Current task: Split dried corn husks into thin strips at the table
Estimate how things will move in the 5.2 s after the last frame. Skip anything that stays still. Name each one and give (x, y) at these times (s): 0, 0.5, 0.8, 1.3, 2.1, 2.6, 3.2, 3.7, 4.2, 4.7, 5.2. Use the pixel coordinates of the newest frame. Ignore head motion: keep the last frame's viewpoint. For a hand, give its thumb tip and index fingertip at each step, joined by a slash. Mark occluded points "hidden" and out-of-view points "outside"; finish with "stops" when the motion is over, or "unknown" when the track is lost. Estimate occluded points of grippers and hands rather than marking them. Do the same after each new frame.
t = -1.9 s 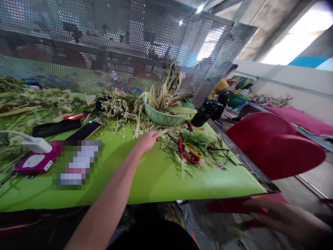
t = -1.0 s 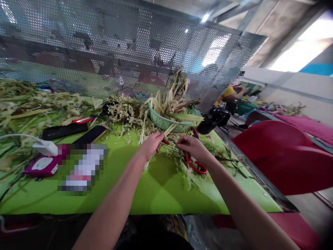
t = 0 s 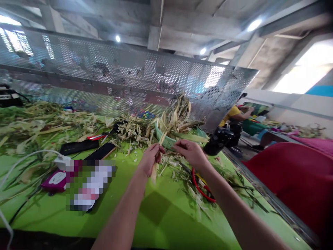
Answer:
pale dried corn husk piece: (159, 147) (157, 142) (163, 147) (159, 148) (165, 150) (165, 151) (172, 158) (160, 148) (170, 156) (162, 149) (162, 153)
left hand: (160, 144)/(161, 149) (157, 142)/(159, 147) (163, 148)/(165, 154) (160, 147)/(161, 154) (166, 150)/(166, 156) (165, 151)/(165, 157) (172, 164)/(171, 171) (158, 148)/(160, 153) (172, 158)/(173, 162) (161, 148)/(161, 153) (162, 153)/(162, 157)
right hand: (173, 146)/(174, 150) (169, 149)/(168, 152) (168, 154)/(167, 156) (169, 154)/(169, 157) (171, 151)/(169, 153) (169, 151)/(169, 154) (178, 153)/(177, 155) (166, 156)/(165, 158) (173, 150)/(172, 152) (166, 155)/(168, 160) (163, 155)/(168, 162)

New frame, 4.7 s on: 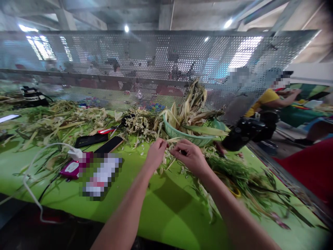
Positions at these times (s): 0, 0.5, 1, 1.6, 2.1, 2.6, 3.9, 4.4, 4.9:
pale dried corn husk piece: (168, 143) (168, 147) (168, 146) (176, 147) (168, 145) (171, 150) (166, 145) (167, 142) (171, 144)
left hand: (167, 142)/(167, 148) (169, 147)/(169, 151) (164, 143)/(166, 148) (175, 147)/(177, 150) (169, 144)/(168, 148) (170, 150)/(170, 153) (166, 142)/(167, 143) (168, 142)/(166, 141) (173, 145)/(171, 144)
right hand: (172, 150)/(174, 155) (168, 150)/(174, 158) (170, 149)/(176, 157) (182, 143)/(181, 146) (171, 148)/(172, 154) (175, 148)/(176, 153) (168, 151)/(174, 159) unknown

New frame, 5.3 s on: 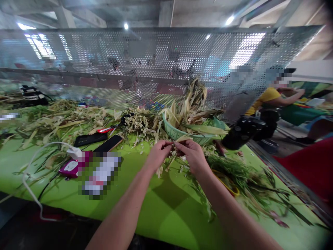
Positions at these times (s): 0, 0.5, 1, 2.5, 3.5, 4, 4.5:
pale dried corn husk piece: (173, 144) (173, 146) (172, 145) (170, 151) (167, 151) (164, 163) (166, 161)
left hand: (173, 146)/(174, 146) (172, 148)/(174, 144) (172, 143)/(171, 144) (169, 148)/(171, 153) (168, 149)/(169, 146) stops
right hand: (174, 142)/(176, 145) (174, 144)/(176, 149) (174, 144)/(176, 149) (174, 142)/(174, 151) (172, 147)/(171, 148) (174, 151)/(172, 150) (172, 148)/(169, 144)

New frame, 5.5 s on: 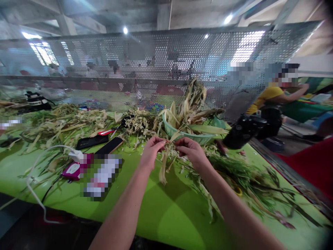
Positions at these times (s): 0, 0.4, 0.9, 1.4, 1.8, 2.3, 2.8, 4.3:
pale dried corn husk piece: (166, 154) (166, 155) (170, 155) (167, 158) (164, 160) (167, 162) stops
left hand: (165, 143)/(165, 143) (165, 141)/(163, 142) (167, 142)/(165, 143) (167, 142)/(164, 143) (169, 144)/(169, 146) (170, 150)/(173, 148) (169, 148)/(169, 147) (168, 148)/(171, 145)
right hand: (176, 147)/(176, 145) (175, 145)/(178, 148) (179, 141)/(181, 143) (177, 142)/(180, 145) (174, 143)/(177, 148) (174, 143)/(177, 148) (171, 149)/(173, 152) (174, 149)/(172, 149)

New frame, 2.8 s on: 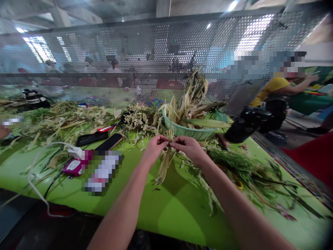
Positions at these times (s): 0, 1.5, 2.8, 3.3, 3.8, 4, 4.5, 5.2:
pale dried corn husk piece: (167, 155) (167, 155) (164, 152) (166, 150) (166, 154) (167, 154) (168, 151) (175, 144)
left hand: (169, 143)/(169, 142) (168, 143)/(170, 140) (161, 136)/(161, 140) (162, 136)/(160, 137) (163, 136)/(163, 139) (166, 137)/(166, 139) (177, 145)/(174, 141) (178, 145)/(177, 143)
right hand: (171, 144)/(173, 147) (174, 144)/(172, 144) (175, 139)/(178, 145) (182, 132)/(182, 138) (176, 135)/(178, 140) (171, 139)/(172, 139) (177, 136)/(179, 138) (179, 135)/(182, 141)

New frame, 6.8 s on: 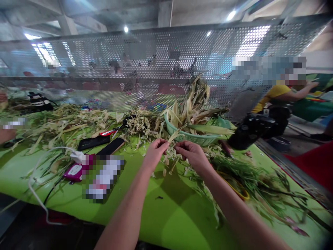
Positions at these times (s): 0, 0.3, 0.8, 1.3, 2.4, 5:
pale dried corn husk piece: (169, 142) (167, 141) (163, 150) (160, 150) stops
left hand: (169, 143)/(169, 145) (168, 142)/(167, 145) (167, 145)/(167, 146) (165, 141)/(163, 144) (161, 140)/(159, 141) (162, 141)/(161, 141)
right hand: (174, 147)/(175, 148) (174, 147)/(176, 149) (175, 147)/(178, 149) (198, 152)/(197, 146) unknown

